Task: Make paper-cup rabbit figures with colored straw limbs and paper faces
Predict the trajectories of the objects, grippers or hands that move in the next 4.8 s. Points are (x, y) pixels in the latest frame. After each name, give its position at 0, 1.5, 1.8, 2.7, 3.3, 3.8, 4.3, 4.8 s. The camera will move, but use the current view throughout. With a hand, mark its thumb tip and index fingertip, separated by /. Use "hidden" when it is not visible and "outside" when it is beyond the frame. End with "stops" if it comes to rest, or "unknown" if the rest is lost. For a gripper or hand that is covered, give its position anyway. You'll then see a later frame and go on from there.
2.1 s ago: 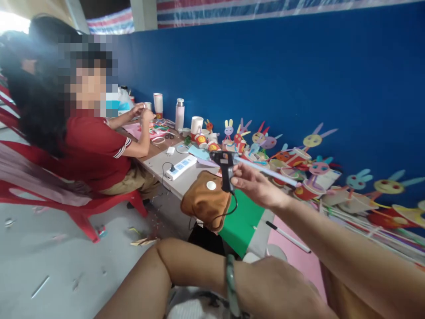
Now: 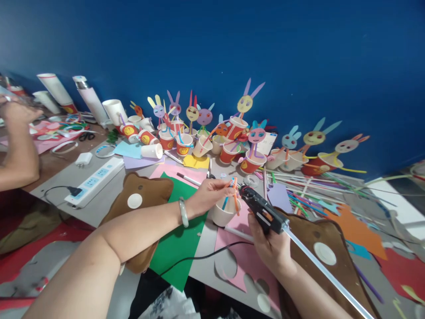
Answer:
black hot glue gun: (263, 211) hidden (261, 210) (256, 210) (259, 209) (255, 210) (252, 197) (247, 201)
white paper cup with orange and blue straws: (224, 209) (223, 211) (222, 211) (221, 211) (222, 211) (221, 210) (207, 180) (203, 176)
left hand: (238, 189)/(236, 195) (238, 189)/(238, 194) (237, 189)/(236, 194) (237, 190)/(237, 195) (237, 190)/(238, 196) (237, 190)/(236, 195) (214, 155)/(213, 159) (207, 149)/(206, 153)

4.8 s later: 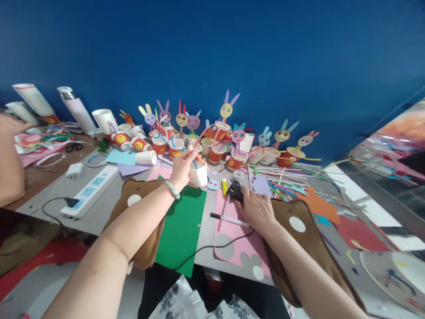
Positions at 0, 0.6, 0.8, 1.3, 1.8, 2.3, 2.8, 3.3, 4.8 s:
white paper cup with orange and blue straws: (199, 174) (202, 178) (201, 177) (203, 179) (207, 189) (213, 204) (213, 205) stops
light blue paper face with red eyes: (212, 184) (212, 184) (214, 181) (218, 174) (223, 166) (228, 169) (228, 172) stops
left hand: (200, 150)/(199, 154) (205, 155)/(205, 158) (204, 154)/(204, 156) (208, 158)/(210, 159) (214, 165)/(215, 166) (226, 183)/(225, 186) stops
right hand: (236, 199)/(243, 189) (219, 181)/(221, 179) (215, 180)/(218, 179) (213, 179)/(215, 179) (228, 163)/(233, 165) (232, 165)/(237, 165) (230, 167)/(234, 168) (228, 169)/(232, 166) (221, 175)/(220, 176)

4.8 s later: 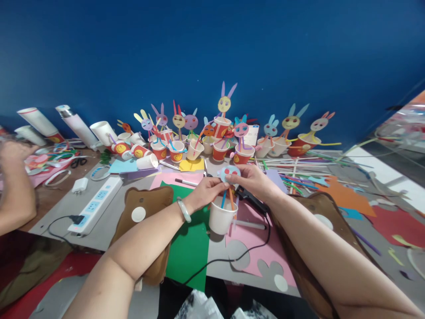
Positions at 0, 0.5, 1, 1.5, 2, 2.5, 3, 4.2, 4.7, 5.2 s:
white paper cup with orange and blue straws: (222, 214) (224, 210) (224, 211) (221, 206) (220, 206) (221, 205) (221, 205) (221, 208) (221, 200) (218, 199)
light blue paper face with red eyes: (229, 174) (228, 171) (227, 171) (227, 171) (225, 171) (223, 171) (221, 171) (222, 173) (218, 169) (214, 168)
left hand: (233, 183)/(233, 191) (230, 180)/(231, 188) (229, 178)/(228, 188) (231, 181)/(230, 184) (226, 173)/(225, 175) (226, 173)/(224, 177) (225, 173)/(221, 179) (230, 178)/(227, 178) (223, 173)/(222, 174) (219, 170)/(217, 172)
right hand: (225, 176)/(225, 177) (225, 178)/(223, 178) (225, 174)/(225, 178) (224, 176)/(221, 174) (221, 180)/(220, 175) (220, 182)/(221, 181) (219, 182)/(220, 180) (225, 172)/(225, 175) (220, 179)/(221, 177) (218, 185)/(225, 189)

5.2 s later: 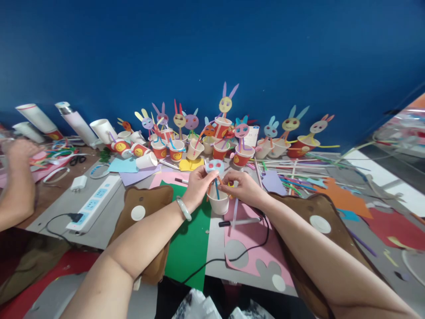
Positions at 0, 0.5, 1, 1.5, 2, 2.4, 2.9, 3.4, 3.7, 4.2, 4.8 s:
white paper cup with orange and blue straws: (218, 198) (218, 198) (218, 196) (217, 196) (217, 196) (217, 195) (217, 191) (218, 191) (218, 188) (217, 182) (213, 177)
light blue paper face with red eyes: (214, 167) (213, 168) (212, 165) (213, 165) (212, 166) (213, 164) (219, 159) (220, 156) (224, 153) (216, 149) (207, 144)
left hand: (220, 170)/(217, 172) (222, 170)/(217, 174) (218, 168)/(214, 171) (219, 168)/(215, 172) (219, 167)/(215, 174) (219, 167)/(216, 173) (211, 161)/(218, 169) (227, 179)/(225, 176) (223, 172)/(222, 170) (229, 181)/(222, 167) (225, 177)/(213, 163)
right hand: (218, 185)/(225, 189) (217, 185)/(224, 190) (217, 183)/(224, 186) (216, 182)/(224, 186) (216, 183)/(223, 187) (216, 182)/(223, 186) (218, 177)/(224, 182) (220, 175)/(225, 180) (221, 174)/(226, 178) (226, 166)/(227, 170) (221, 174)/(224, 176)

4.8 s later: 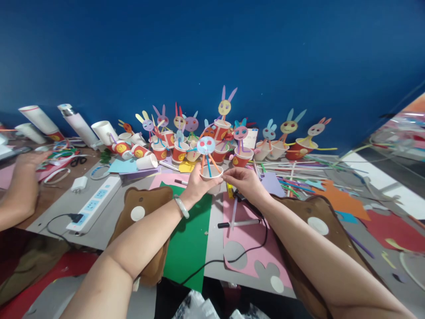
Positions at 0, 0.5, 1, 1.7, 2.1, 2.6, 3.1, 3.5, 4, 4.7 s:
white paper cup with orange and blue straws: (212, 178) (210, 177) (211, 178) (213, 179) (221, 170) (222, 171) (222, 173) (214, 180) (214, 179) (217, 180)
light blue paper face with red eyes: (206, 145) (203, 144) (205, 145) (208, 143) (221, 134) (220, 135) (220, 135) (207, 146) (206, 146) (212, 140)
left hand: (224, 178)/(212, 165) (223, 174)/(211, 166) (223, 177)/(212, 166) (222, 178)/(211, 162) (211, 169)/(207, 164) (213, 170)/(210, 167) (213, 172)/(209, 164) (225, 180)/(211, 163) (225, 178)/(216, 168) (219, 181)/(224, 169)
right hand: (220, 175)/(223, 178) (220, 176)/(225, 180) (219, 176)/(223, 178) (222, 175)/(225, 178) (231, 170)/(233, 172) (233, 169)/(236, 171) (233, 170)/(235, 172) (226, 177)/(228, 179) stops

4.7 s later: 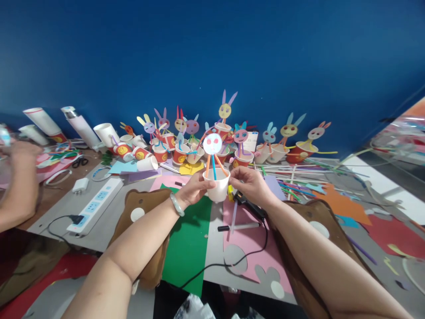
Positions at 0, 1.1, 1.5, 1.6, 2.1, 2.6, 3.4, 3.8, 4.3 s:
white paper cup with orange and blue straws: (217, 183) (216, 194) (216, 191) (216, 191) (216, 190) (220, 194) (227, 182) (229, 178) (228, 176)
light blue paper face with red eyes: (212, 144) (213, 156) (207, 152) (208, 151) (206, 152) (215, 158) (229, 151) (232, 149) (237, 148)
left hand: (219, 184)/(224, 172) (213, 189)/(224, 179) (214, 179)/(221, 175) (215, 179)/(221, 175) (216, 180)/(221, 174) (223, 184)/(224, 181) unknown
right hand: (227, 178)/(230, 181) (230, 187)/(234, 191) (225, 181)/(229, 184) (224, 182)/(228, 184) (225, 182)/(229, 183) (227, 180)/(232, 179) (233, 174)/(240, 176) (238, 171)/(244, 174) (233, 170)/(244, 175)

